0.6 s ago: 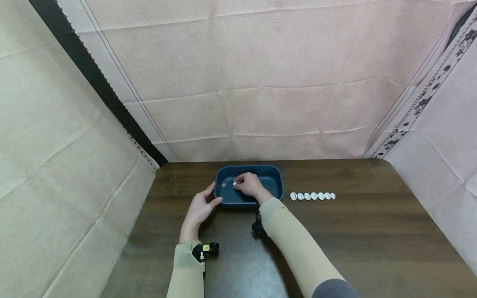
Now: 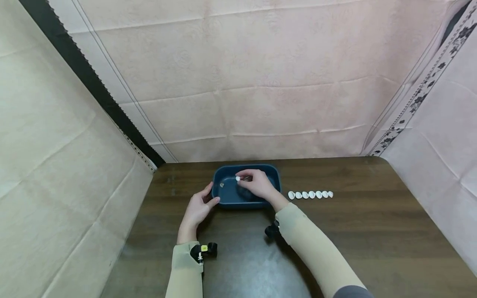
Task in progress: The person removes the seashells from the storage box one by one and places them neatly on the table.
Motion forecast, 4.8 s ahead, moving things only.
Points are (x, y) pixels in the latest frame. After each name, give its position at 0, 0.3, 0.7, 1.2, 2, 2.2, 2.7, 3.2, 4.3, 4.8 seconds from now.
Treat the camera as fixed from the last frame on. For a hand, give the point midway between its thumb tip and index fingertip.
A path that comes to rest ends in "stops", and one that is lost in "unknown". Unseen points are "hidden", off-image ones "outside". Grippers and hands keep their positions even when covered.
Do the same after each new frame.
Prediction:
small white seashell: (238, 178) (256, 172) (279, 174) (312, 180) (335, 193) stops
right hand: (235, 179) (254, 173) (277, 175) (311, 181) (333, 193) (333, 194) (332, 194) (334, 194) (271, 181) (228, 190)

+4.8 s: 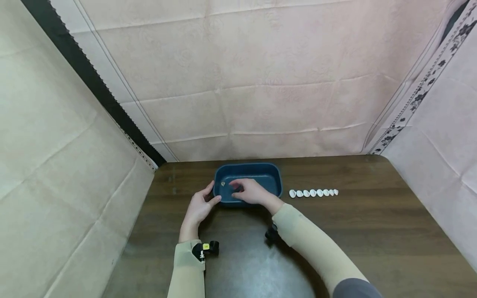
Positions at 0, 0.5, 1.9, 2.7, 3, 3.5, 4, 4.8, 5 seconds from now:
small white and tan seashell: (223, 184) (223, 184) (226, 184) (250, 175) (262, 178) (282, 176) (311, 183) (348, 190) (344, 191)
right hand: (230, 189) (223, 184) (225, 183) (247, 172) (258, 170) (280, 173) (307, 183) (343, 190) (340, 191)

